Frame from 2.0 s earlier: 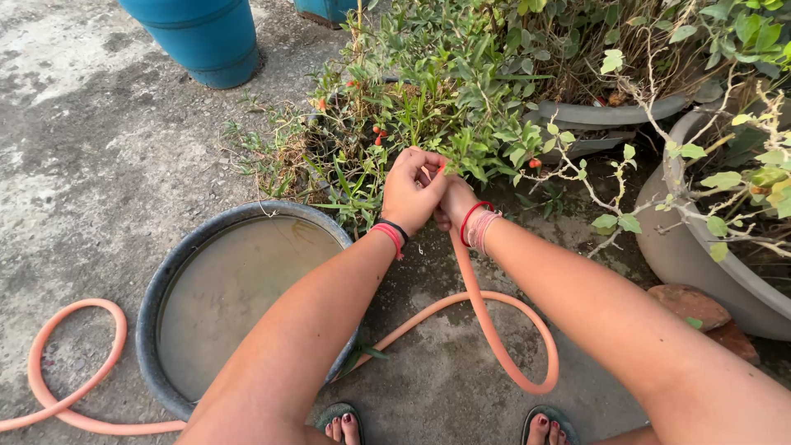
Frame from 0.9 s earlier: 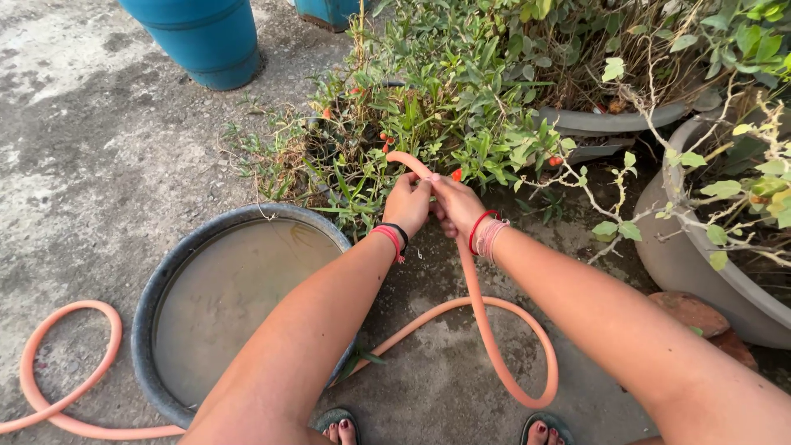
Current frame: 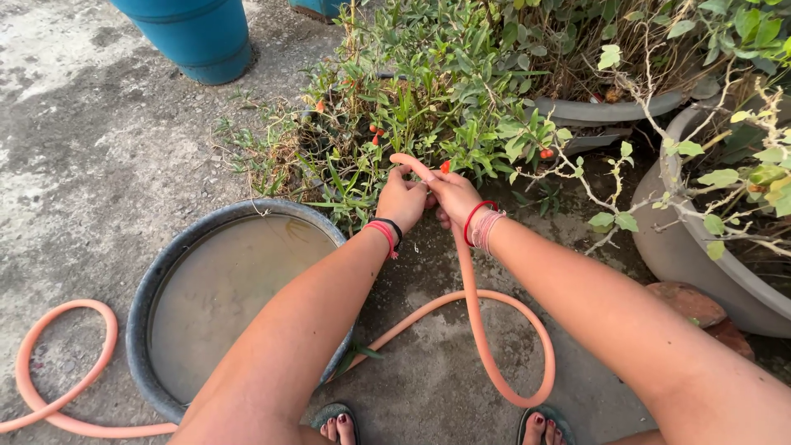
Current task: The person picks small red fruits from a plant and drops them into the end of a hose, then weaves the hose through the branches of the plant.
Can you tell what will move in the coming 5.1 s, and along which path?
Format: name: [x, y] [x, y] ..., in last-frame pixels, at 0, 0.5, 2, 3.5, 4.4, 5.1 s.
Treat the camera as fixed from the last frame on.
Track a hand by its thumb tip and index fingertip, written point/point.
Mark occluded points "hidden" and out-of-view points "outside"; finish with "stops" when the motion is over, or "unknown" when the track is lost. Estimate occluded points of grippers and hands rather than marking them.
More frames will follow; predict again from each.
orange garden hose: [471, 294] [466, 295] [468, 295] [490, 297] stops
left hand: [423, 183]/[407, 167] [424, 169]/[429, 164] [423, 173]/[419, 159] [383, 180]/[358, 151] [404, 166]/[403, 164] [391, 156]/[401, 167]
right hand: [430, 179]/[417, 180] [435, 169]/[431, 187] [438, 161]/[434, 182] [439, 169]/[429, 192] [449, 185]/[452, 180] [447, 191]/[444, 182]

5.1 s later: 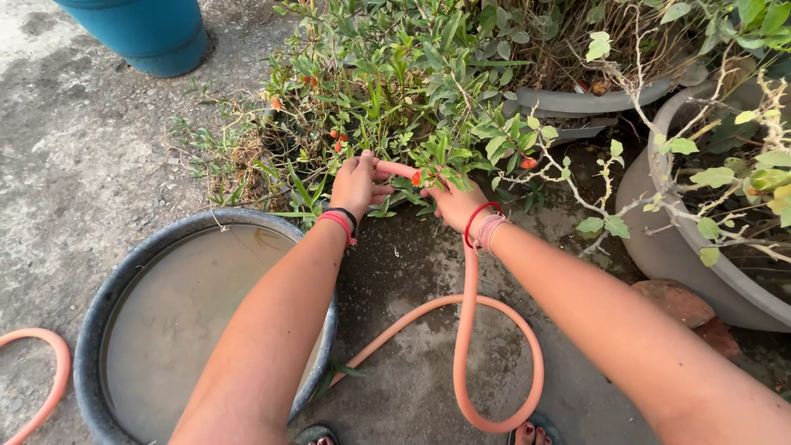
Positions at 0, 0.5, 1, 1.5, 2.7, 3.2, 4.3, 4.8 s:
orange garden hose: [470, 297] [416, 299] [408, 301] [422, 300] [456, 289] stops
left hand: [366, 152]/[378, 163] [405, 171]/[409, 159] [390, 159]/[396, 150] [421, 213]/[424, 225] [407, 205]/[409, 203] [408, 224]/[408, 229] [406, 175]/[388, 160] [406, 176]/[391, 167]
right hand: [427, 187]/[423, 177] [423, 202]/[424, 166] [400, 205]/[399, 206] [416, 158]/[406, 173] [409, 204]/[400, 178] [411, 222]/[412, 231] [429, 166]/[415, 129] [429, 159]/[419, 126]

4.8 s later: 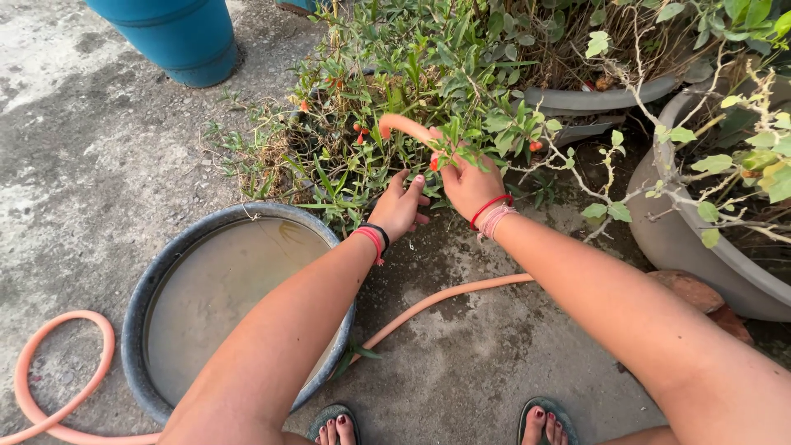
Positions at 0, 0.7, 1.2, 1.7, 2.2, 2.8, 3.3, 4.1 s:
left hand: [421, 177]/[406, 170] [422, 185]/[408, 170] [428, 172]/[384, 156] [428, 181]/[380, 158] [435, 181]/[385, 151] [434, 186]/[392, 155] [435, 190]/[387, 162] [434, 186]/[390, 155]
right hand: [443, 160]/[434, 128] [431, 185]/[433, 181] [431, 176]/[420, 153] [432, 183]/[426, 171] [437, 177]/[422, 151] [438, 184]/[429, 170] [435, 188]/[431, 174] [433, 182]/[425, 159]

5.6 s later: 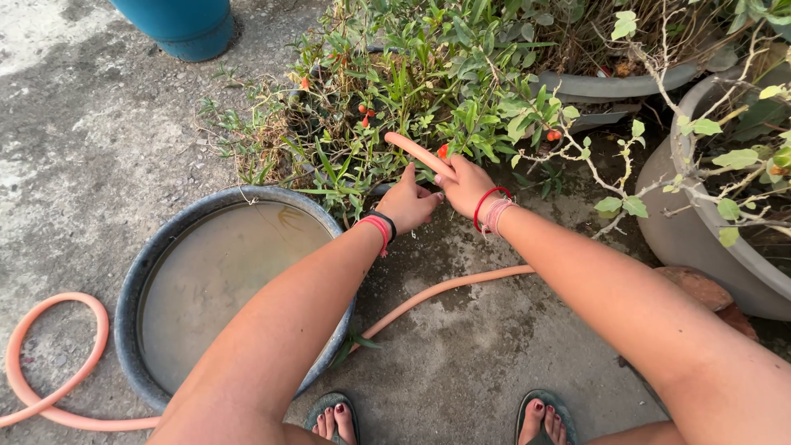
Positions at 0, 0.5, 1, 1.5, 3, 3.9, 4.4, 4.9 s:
orange garden hose: [470, 279] [509, 267] [488, 272] [477, 270] [431, 257] [395, 270] [401, 273] [447, 262]
left hand: [440, 198]/[406, 163] [440, 197]/[408, 161] [441, 198]/[413, 161] [421, 187]/[410, 154] [399, 139]/[404, 153] [415, 145]/[419, 156] [376, 130]/[386, 130] [382, 167]/[381, 181]
right hand: [437, 178]/[445, 168] [436, 178]/[444, 170] [431, 181]/[439, 174] [438, 169]/[434, 169] [435, 139]/[424, 149] [439, 143]/[445, 145] [397, 158]/[392, 150] [418, 155]/[411, 163]

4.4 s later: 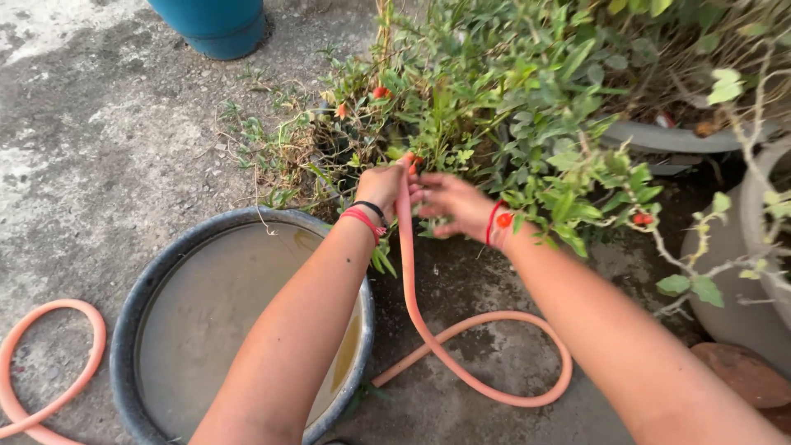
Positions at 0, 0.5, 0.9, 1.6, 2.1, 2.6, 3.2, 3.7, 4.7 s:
orange garden hose: [414, 313] [466, 308] [480, 308] [486, 318] [478, 321] [491, 324] [489, 327] [479, 324] [470, 327]
left hand: [403, 159]/[414, 160] [406, 198]/[403, 212] [410, 176]/[415, 170] [427, 213]/[432, 204] [415, 196]/[427, 195] [412, 197]/[420, 192] [411, 200]/[417, 190] [399, 205]/[407, 187] [432, 192]/[427, 200]
right hand: [423, 193]/[418, 182] [445, 191]/[436, 197] [459, 199]/[456, 193] [458, 197]/[452, 205] [446, 196]/[436, 187] [460, 186]/[455, 193] [461, 182]/[453, 184] [449, 192]/[438, 181] [430, 214]/[420, 192]

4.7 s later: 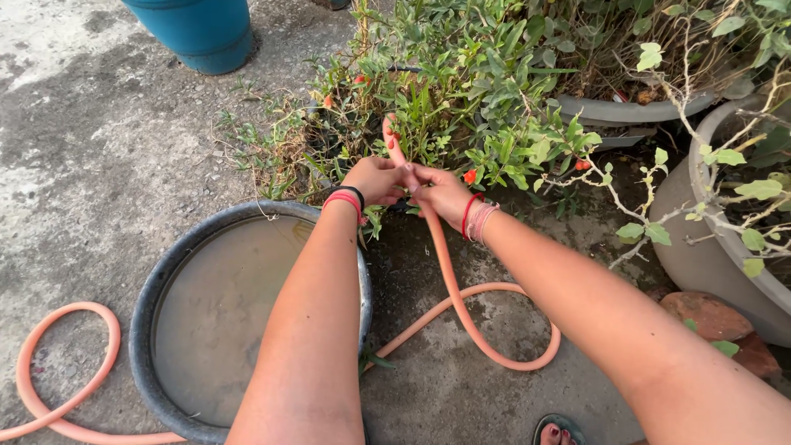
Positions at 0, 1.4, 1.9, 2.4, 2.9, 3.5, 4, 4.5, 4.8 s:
orange garden hose: [452, 289] [446, 296] [446, 296] [447, 298] [446, 300] stops
left hand: [409, 167]/[405, 176] [377, 160]/[380, 165] [376, 162]/[378, 165] [377, 164]/[378, 166] [377, 166]/[378, 170] stops
right hand: [407, 186]/[397, 168] [393, 212]/[387, 204] [395, 217]/[388, 203] [396, 220]/[388, 205] [398, 223]/[388, 208] [395, 228]/[388, 214] [388, 206]/[385, 199] [390, 215]/[386, 203] [394, 230]/[386, 204]

